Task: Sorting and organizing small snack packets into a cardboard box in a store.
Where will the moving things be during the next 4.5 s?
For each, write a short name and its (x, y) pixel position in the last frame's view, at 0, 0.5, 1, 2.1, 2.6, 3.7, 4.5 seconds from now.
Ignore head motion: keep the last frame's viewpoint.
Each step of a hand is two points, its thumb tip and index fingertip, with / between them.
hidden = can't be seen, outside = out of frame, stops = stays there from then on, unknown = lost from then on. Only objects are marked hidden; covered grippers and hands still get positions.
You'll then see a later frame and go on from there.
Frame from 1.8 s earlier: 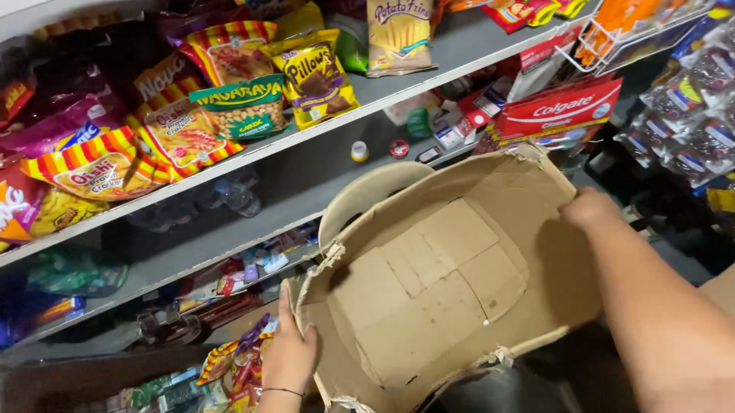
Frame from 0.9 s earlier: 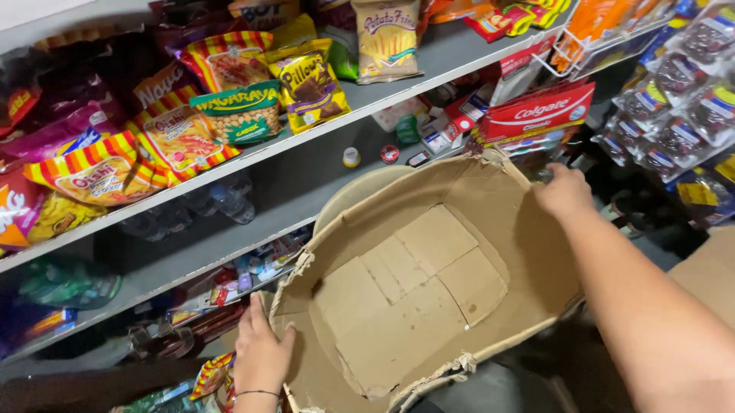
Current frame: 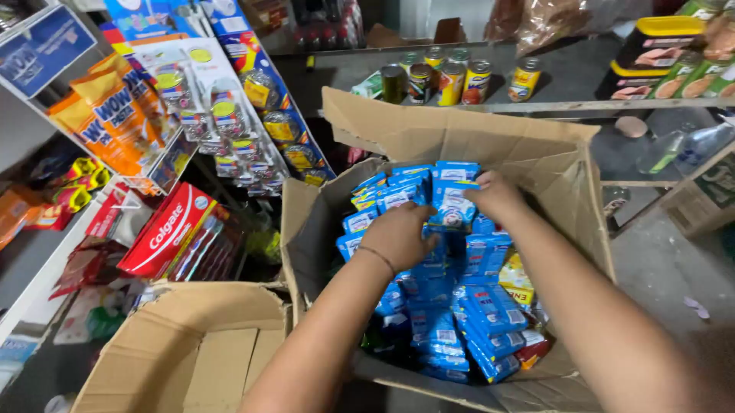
bunch of blue milk sachets: (455, 197) (465, 189) (499, 145) (472, 174) (481, 181) (491, 180) (185, 257)
left hand: (433, 235)/(430, 211) (458, 212)/(444, 195) (463, 201)/(449, 176) (425, 166)/(443, 155) (436, 180)/(459, 180) (432, 160)/(463, 166) (179, 314)/(143, 222)
right hand: (462, 194)/(477, 184) (480, 194)/(489, 186) (518, 134)/(526, 121) (482, 173)/(479, 168) (499, 176)/(484, 169) (514, 173)/(499, 160) (199, 310)/(192, 210)

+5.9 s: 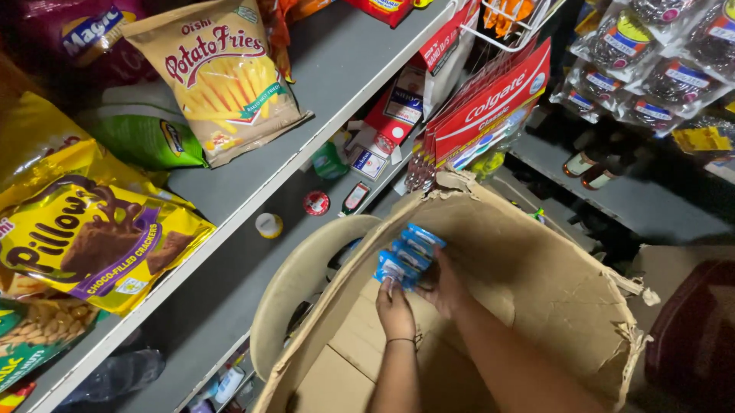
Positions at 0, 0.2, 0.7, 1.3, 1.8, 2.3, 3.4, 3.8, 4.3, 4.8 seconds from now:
bunch of blue milk sachets: (409, 257) (408, 252) (409, 247) (392, 247) stops
bunch of blue milk sachets: hidden hidden hidden outside outside outside outside outside outside (382, 332)
left hand: (395, 283)/(392, 276) (403, 282)/(392, 273) (413, 274)/(409, 262) outside outside outside outside outside outside/(734, 312) (388, 365)/(354, 314)
right hand: (437, 250)/(424, 253) (447, 249)/(429, 250) (506, 228)/(505, 219) unknown

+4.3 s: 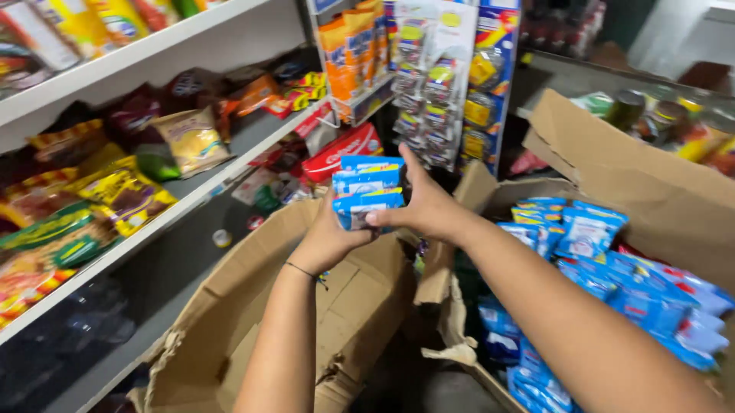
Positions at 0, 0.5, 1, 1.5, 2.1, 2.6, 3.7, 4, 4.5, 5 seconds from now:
bunch of blue milk sachets: (367, 192) (294, 286) (291, 293) (292, 292) (286, 278) stops
bunch of blue milk sachets: hidden hidden hidden hidden hidden (497, 245) (644, 233) (618, 247) (616, 263) (524, 232)
left hand: (378, 232)/(359, 180) (294, 309)/(275, 277) (277, 304)/(261, 305) (283, 299)/(276, 298) (373, 242)/(376, 231) (484, 270)/(479, 260) (567, 233)/(571, 240) (569, 203)/(604, 223) (603, 268)/(596, 227) (510, 246)/(503, 208)
right hand: (373, 215)/(409, 138) (287, 304)/(297, 260) (309, 280)/(311, 270) (333, 259)/(330, 265) (358, 184)/(377, 195) (529, 301)/(533, 297) (667, 255)/(655, 238) (641, 267)/(627, 256) (627, 275)/(638, 259) (526, 243)/(542, 215)

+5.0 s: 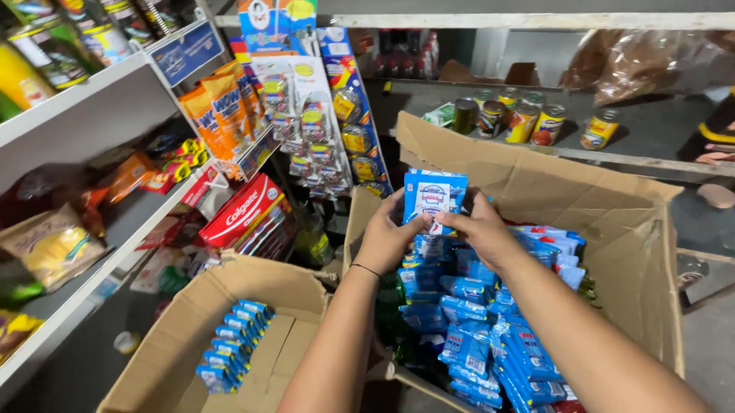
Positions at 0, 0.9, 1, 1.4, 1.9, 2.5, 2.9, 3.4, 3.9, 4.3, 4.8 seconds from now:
bunch of blue milk sachets: (434, 203) (188, 342) (196, 358) (222, 378) (225, 371) (212, 376) (192, 396) stops
bunch of blue milk sachets: hidden hidden hidden hidden hidden hidden (449, 224) (449, 224) (445, 221) (460, 211) (490, 196)
left hand: (429, 221)/(414, 191) (176, 360)/(165, 342) (187, 376)/(176, 359) (205, 400)/(198, 377) (215, 386)/(209, 385) (208, 376)/(193, 379) (264, 265)/(262, 260) (422, 221)/(420, 204) (427, 239)/(425, 226) (454, 231)/(458, 207) (441, 199)/(461, 205)
right hand: (440, 213)/(446, 186) (183, 354)/(188, 322) (190, 369)/(196, 336) (225, 392)/(232, 365) (235, 361)/(235, 352) (236, 306)/(248, 296) (269, 192)/(273, 175) (474, 209)/(470, 208) (455, 250)/(464, 229) (465, 209)/(465, 201) (511, 188)/(503, 179)

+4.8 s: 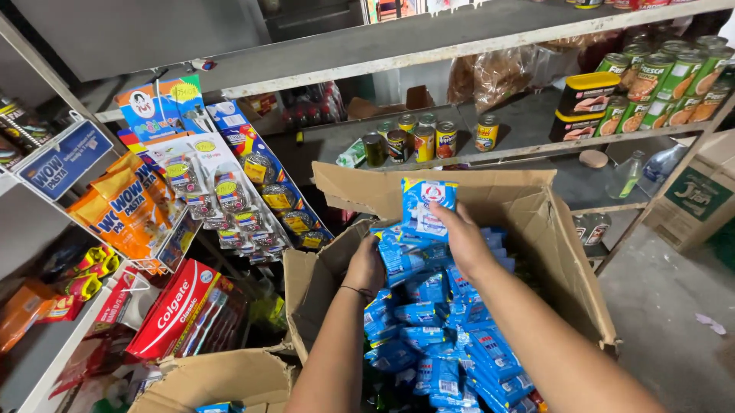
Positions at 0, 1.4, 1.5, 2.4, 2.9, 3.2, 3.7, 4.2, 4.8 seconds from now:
bunch of blue milk sachets: (426, 212) (435, 234) (432, 239) (148, 361) outside outside outside outside outside
left hand: (378, 232)/(400, 232) (412, 235)/(409, 224) (421, 247)/(404, 223) outside/(85, 397) outside outside outside outside outside/(181, 411)
right hand: (436, 207)/(427, 199) (435, 236)/(435, 228) (434, 239)/(429, 232) outside/(129, 322) outside outside outside outside (171, 344)/(162, 338)

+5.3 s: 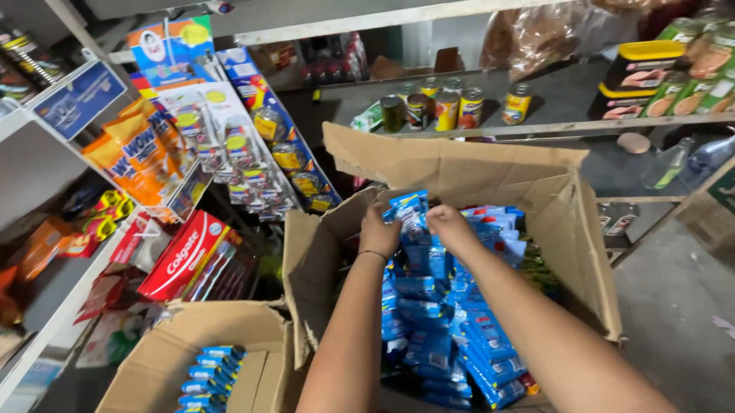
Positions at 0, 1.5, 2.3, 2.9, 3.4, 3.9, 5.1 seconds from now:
bunch of blue milk sachets: (409, 215) (459, 200) (306, 223) outside outside outside outside
left hand: (398, 221)/(379, 205) (416, 188)/(443, 191) (321, 243)/(278, 213) outside outside outside (347, 354)/(347, 340)
right hand: (427, 215)/(426, 215) (472, 182)/(469, 181) (320, 214)/(320, 192) outside outside outside (379, 334)/(383, 338)

